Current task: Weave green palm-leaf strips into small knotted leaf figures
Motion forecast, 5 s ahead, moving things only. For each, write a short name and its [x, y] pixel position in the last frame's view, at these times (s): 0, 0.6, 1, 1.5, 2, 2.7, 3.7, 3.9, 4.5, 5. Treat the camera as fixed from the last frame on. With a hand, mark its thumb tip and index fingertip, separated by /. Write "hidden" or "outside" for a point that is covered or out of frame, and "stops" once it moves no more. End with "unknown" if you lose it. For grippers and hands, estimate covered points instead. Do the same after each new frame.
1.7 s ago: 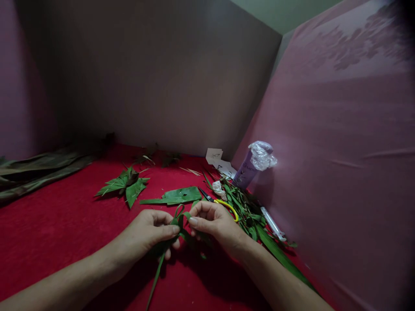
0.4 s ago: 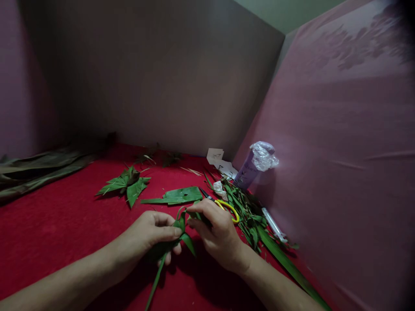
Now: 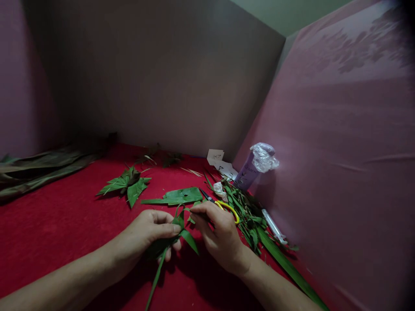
partly woven green palm-leaf figure with long strips: [177, 230] [177, 231] [177, 239] [176, 240] [175, 237] [173, 223] [180, 234] stops
left hand: [185, 225]/[177, 235] [184, 229]/[177, 238] [185, 236]/[175, 243] [180, 240]/[173, 248] [182, 235]/[174, 241] [181, 219]/[174, 226] [189, 231]/[182, 239] [187, 227]/[183, 236] [189, 231]/[180, 241] [187, 232]/[180, 241]
right hand: [196, 217]/[189, 216] [195, 220]/[185, 217] [200, 208]/[203, 208] [204, 216]/[188, 210] [199, 214]/[189, 215] [194, 215]/[192, 219] [192, 220]/[192, 221] [191, 222]/[186, 225] [191, 220]/[191, 228] [188, 224]/[188, 226]

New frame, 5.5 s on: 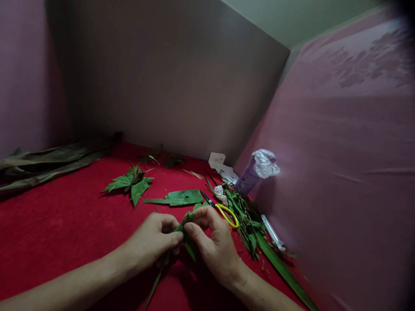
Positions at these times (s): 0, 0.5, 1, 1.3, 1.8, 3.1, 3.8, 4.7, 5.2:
partly woven green palm-leaf figure with long strips: [179, 233] [179, 234] [179, 233] [179, 234] [179, 239] [175, 256] [178, 257] [180, 249] [183, 228]
left hand: [187, 234]/[180, 242] [187, 236]/[180, 247] [188, 235]/[180, 241] [190, 233]/[180, 240] [188, 237]/[180, 241] [175, 257]/[180, 260] [180, 256]/[182, 257] [183, 246]/[184, 250] [189, 226]/[185, 219]
right hand: [188, 224]/[191, 222] [189, 222]/[193, 221] [194, 219]/[192, 219] [194, 217]/[194, 216] [196, 214]/[193, 218] [194, 222]/[187, 231] [197, 224]/[191, 227] [195, 223]/[191, 226] [193, 223]/[191, 223]

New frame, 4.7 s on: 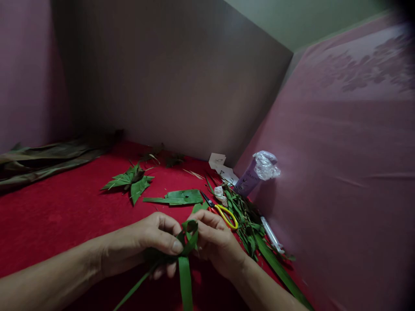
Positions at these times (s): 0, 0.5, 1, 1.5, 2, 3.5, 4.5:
partly woven green palm-leaf figure with long strips: [180, 249] [183, 227] [184, 226] [183, 221] [183, 221] [181, 224] [182, 227]
left hand: [183, 246]/[183, 250] [189, 226]/[185, 218] [186, 227]/[189, 208] [186, 221]/[185, 204] [186, 220]/[184, 206] [189, 219]/[183, 219] [189, 225]/[182, 225]

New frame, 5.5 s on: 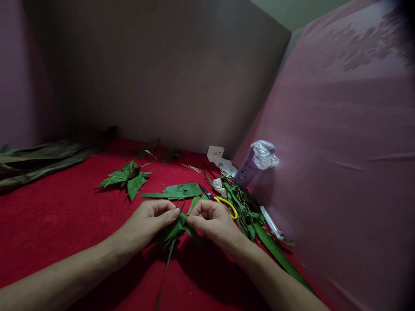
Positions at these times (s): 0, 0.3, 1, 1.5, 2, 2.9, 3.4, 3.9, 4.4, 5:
partly woven green palm-leaf figure with long strips: [177, 225] [177, 225] [177, 228] [178, 226] [177, 224] [184, 221] [185, 220] [179, 217] [176, 214] [173, 200]
left hand: [187, 210]/[179, 221] [184, 209]/[177, 223] [189, 218]/[180, 225] [190, 222]/[182, 228] [186, 214]/[179, 223] [166, 236]/[187, 236] [177, 230]/[186, 233] [160, 226]/[179, 229] [162, 216]/[177, 219] [173, 204]/[174, 201]
right hand: [187, 219]/[193, 222] [187, 218]/[193, 221] [185, 218]/[192, 222] [186, 216]/[192, 221] [187, 215]/[193, 221] [206, 216]/[193, 212] [205, 216]/[188, 214] [201, 225]/[184, 215] [217, 220]/[211, 205] [207, 208]/[197, 195]

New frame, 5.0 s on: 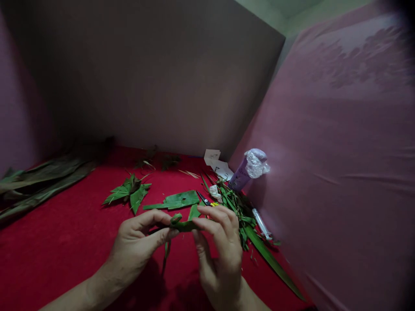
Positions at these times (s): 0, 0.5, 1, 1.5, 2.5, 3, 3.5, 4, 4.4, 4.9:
partly woven green palm-leaf figure with long strips: [175, 225] [183, 240] [187, 252] [184, 253] [184, 265] [183, 271] [181, 273] [182, 272] [187, 265] [185, 268]
left hand: [175, 227]/[175, 224] [170, 252]/[183, 252] [175, 266]/[189, 270] [162, 279]/[186, 271] [167, 286]/[186, 269] [174, 304]/[187, 294] [171, 299]/[184, 302] [170, 293]/[189, 288] [178, 267]/[188, 267] [174, 263]/[192, 256]
right hand: [203, 231]/[195, 222] [200, 219]/[201, 237] [192, 238]/[198, 237] [194, 264]/[188, 279] [185, 306]/[191, 264] [197, 271]/[201, 277] [190, 291]/[195, 281] [190, 258]/[194, 268] [185, 295]/[186, 275] [191, 286]/[185, 302]

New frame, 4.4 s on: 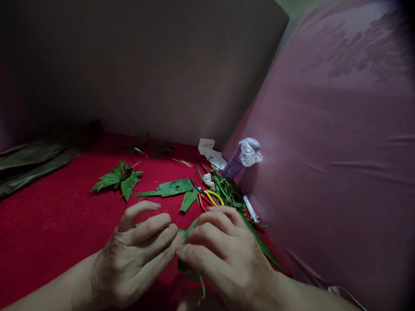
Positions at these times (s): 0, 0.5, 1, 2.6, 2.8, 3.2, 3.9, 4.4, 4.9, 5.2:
partly woven green palm-leaf figure with long strips: [180, 246] [178, 249] [178, 236] [164, 253] [165, 252] [165, 251] [178, 238] [179, 228] [179, 229] [173, 223]
left hand: [171, 248]/[182, 248] [168, 246]/[185, 238] [179, 229]/[186, 242] [149, 271]/[171, 293] [154, 285]/[170, 285] [158, 292]/[173, 286] [181, 240]/[185, 244] [179, 231]/[181, 240] [177, 228]/[181, 239] [177, 229]/[175, 233]
right hand: [179, 273]/[180, 255] [184, 265]/[179, 279] [200, 234]/[192, 239] [197, 268]/[185, 274] [195, 275]/[183, 280] [201, 280]/[188, 280] [193, 244]/[189, 245] [186, 232]/[184, 232] [180, 215]/[182, 215] [178, 206]/[184, 209]

